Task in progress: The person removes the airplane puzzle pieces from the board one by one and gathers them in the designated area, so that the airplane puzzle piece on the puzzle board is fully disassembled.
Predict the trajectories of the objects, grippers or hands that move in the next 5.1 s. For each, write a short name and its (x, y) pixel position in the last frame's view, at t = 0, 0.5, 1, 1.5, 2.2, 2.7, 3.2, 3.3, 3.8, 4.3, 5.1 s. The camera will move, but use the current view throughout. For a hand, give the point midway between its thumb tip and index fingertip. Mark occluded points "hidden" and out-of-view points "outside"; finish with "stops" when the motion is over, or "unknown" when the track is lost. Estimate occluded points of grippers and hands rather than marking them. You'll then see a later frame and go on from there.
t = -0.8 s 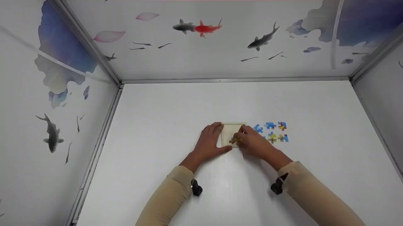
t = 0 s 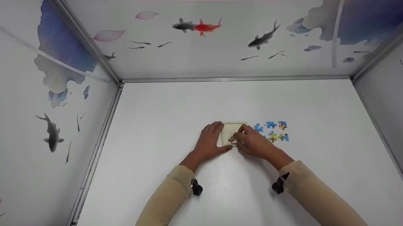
yellow, red and white puzzle edge piece: (233, 140) (238, 140) (250, 142) (264, 146) (272, 150) (272, 150) (272, 150) (272, 150) (271, 150) (271, 150) hidden
right hand: (237, 141) (243, 142) (256, 146) (268, 149) (275, 153) (276, 153) (277, 154) (277, 154) (276, 153) (275, 153) (256, 145)

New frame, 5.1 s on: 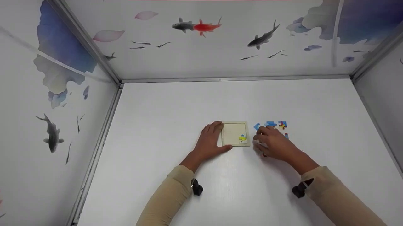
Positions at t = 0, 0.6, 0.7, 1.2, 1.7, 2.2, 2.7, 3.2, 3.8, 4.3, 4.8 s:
yellow-green and white puzzle corner piece: (242, 139) (242, 138) (242, 138) (242, 138) (242, 138) (242, 138) (242, 138) (248, 139) (264, 142) (279, 147) (285, 150)
right hand: (257, 145) (244, 141) (244, 141) (244, 140) (243, 142) (244, 143) (245, 142) (249, 142) (266, 144) (282, 151) (287, 154)

